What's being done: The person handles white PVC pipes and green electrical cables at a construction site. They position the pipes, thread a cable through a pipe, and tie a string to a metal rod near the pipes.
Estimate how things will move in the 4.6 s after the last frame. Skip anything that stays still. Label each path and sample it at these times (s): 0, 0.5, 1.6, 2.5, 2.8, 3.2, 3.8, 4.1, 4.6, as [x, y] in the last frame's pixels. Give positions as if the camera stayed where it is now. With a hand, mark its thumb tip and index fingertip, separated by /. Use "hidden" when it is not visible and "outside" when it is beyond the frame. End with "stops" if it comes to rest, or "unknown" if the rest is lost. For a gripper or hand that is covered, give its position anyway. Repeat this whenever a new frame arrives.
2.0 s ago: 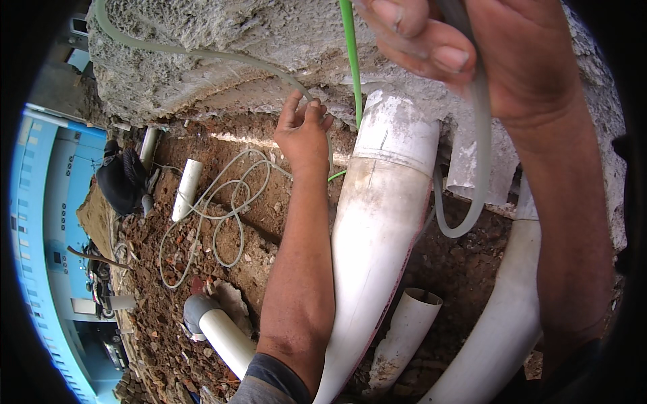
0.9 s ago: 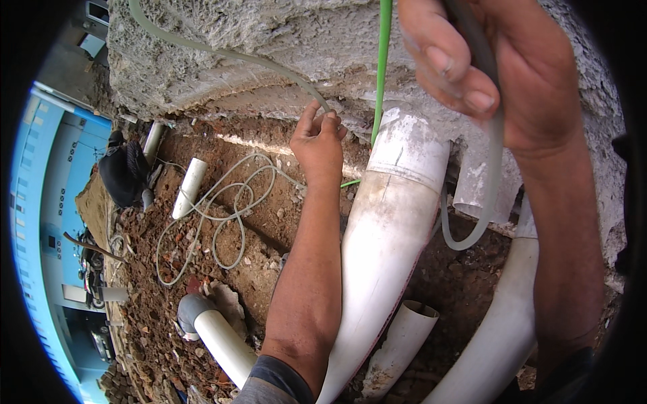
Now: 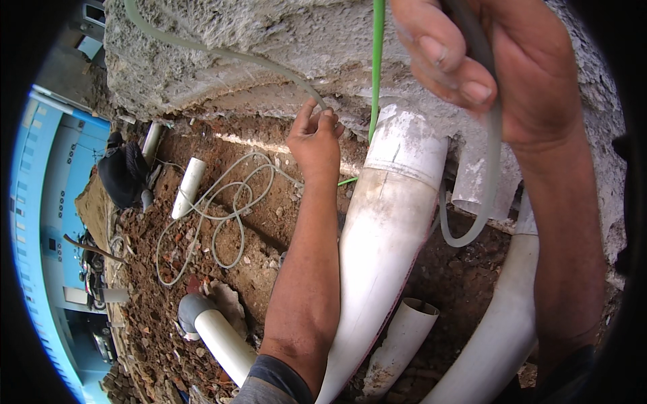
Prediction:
clear flexible hose: [287, 72] [265, 65] [266, 66] [264, 65] [264, 65] [267, 67] stops
left hand: [330, 113]/[315, 101] [335, 113]/[325, 100] [333, 113]/[323, 100] [338, 113]/[328, 99] stops

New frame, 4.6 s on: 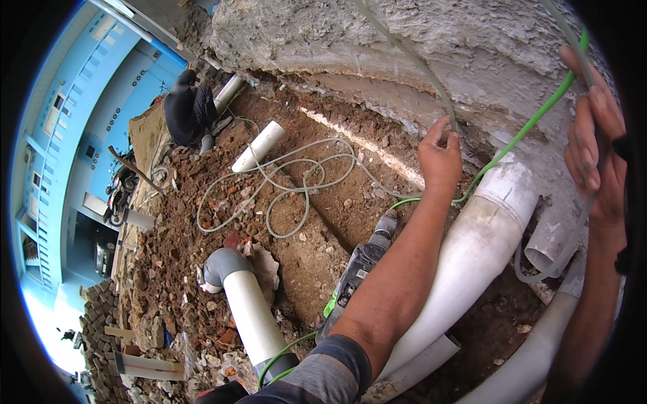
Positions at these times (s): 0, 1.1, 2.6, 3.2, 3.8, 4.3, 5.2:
clear flexible hose: [429, 75] [431, 78] [498, 57] [411, 20] hidden hidden hidden
left hand: [454, 135]/[449, 119] [453, 134]/[447, 118] [404, 365]/[412, 322] [408, 363]/[426, 317] unknown
right hand: [593, 89]/[562, 53] [589, 85]/[561, 51] [567, 111]/[539, 93] unknown

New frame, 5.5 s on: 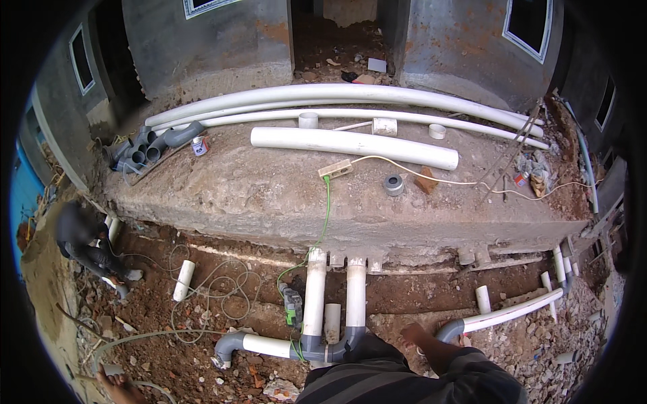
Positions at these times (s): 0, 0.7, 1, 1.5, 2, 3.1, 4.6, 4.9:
clear flexible hose: [152, 334] [145, 323] [152, 326] [155, 349] [159, 357] [163, 362] [201, 308] [201, 308]
left hand: [97, 372]/[97, 362] [112, 347]/[119, 341] [129, 353]/[135, 347] [139, 371]/[146, 365] [145, 379]/[152, 373] [142, 382]/[148, 379] outside outside
right hand: [400, 333]/[398, 338] [402, 326]/[401, 329] [397, 320]/[396, 323] [396, 311]/[395, 310] [391, 308]/[390, 307] [388, 304]/[386, 303] [333, 306]/[338, 308] [296, 308]/[298, 308]

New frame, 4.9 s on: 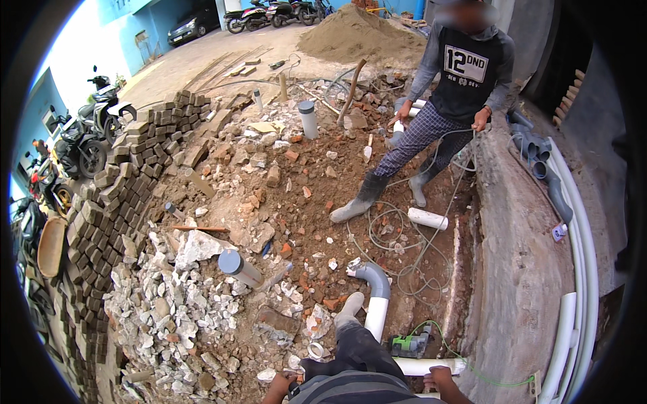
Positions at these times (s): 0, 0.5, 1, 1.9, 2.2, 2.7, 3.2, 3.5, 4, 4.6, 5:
left hand: [296, 376]/[296, 377] [300, 303]/[298, 306] [335, 254]/[319, 244] [307, 286]/[299, 283] [308, 286]/[303, 285] [302, 311]/[304, 310] [298, 320]/[306, 321] [290, 316]/[293, 316] [267, 269]/[267, 273] [299, 236]/[301, 237] [321, 224]/[321, 225]
right hand: [430, 370]/[428, 369] [426, 291]/[422, 293] [584, 220]/[585, 211] [413, 309]/[410, 312] [412, 313]/[408, 316] [407, 299]/[404, 302] [399, 281]/[399, 284] [413, 316]/[411, 317] [427, 329]/[423, 331] [378, 375]/[373, 377] [345, 386]/[340, 386]

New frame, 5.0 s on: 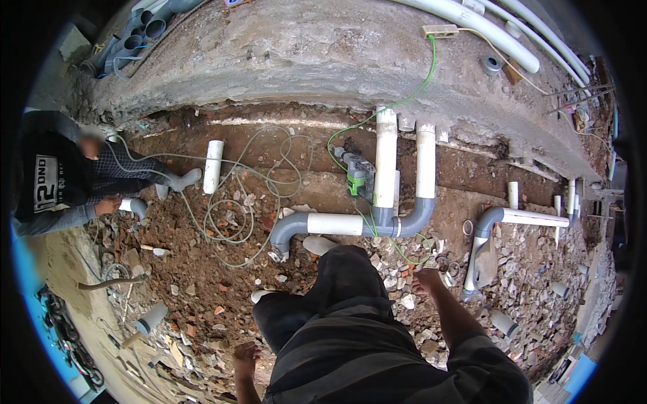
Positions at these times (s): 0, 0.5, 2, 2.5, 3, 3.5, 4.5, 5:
green power cord: [384, 109] [384, 109] [384, 109] [384, 109] [384, 109] [384, 109] [371, 117] [366, 120]
left hand: [253, 347]/[254, 344] [245, 334]/[246, 332] [368, 365]/[369, 362] [391, 328]/[392, 327] [423, 272]/[403, 277] [391, 269]/[367, 271] [386, 270]/[365, 273] [382, 270]/[362, 272]
right hand: [413, 273]/[413, 279] [414, 290]/[415, 293] [463, 208]/[463, 211] [471, 204]/[471, 206] [445, 197]/[447, 199] [378, 236]/[386, 235] [380, 185]/[384, 181] [358, 185]/[363, 179]

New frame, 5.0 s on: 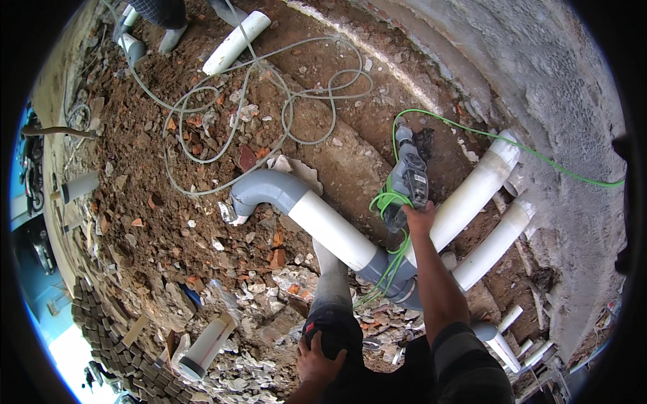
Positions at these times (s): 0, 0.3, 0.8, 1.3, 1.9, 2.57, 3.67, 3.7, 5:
green and gray hammer drill: [407, 180] [392, 169] [475, 243] outside [557, 383] outside outside outside hidden
green power cord: [485, 133] [477, 132] [535, 152] [619, 250] [581, 359] [558, 373] hidden hidden [599, 313]
left hand: [344, 353]/[317, 332] [341, 352]/[313, 331] [350, 342]/[321, 323] [395, 340]/[386, 329] [418, 352]/[410, 345] [421, 318]/[412, 313] [573, 345]/[575, 338] [574, 344]/[575, 337] [545, 301]/[539, 292]
right hand: [403, 204]/[415, 200] [376, 193]/[384, 187] [473, 264]/[473, 256] outside [538, 403]/[537, 395] outside outside outside [524, 399]/[522, 392]

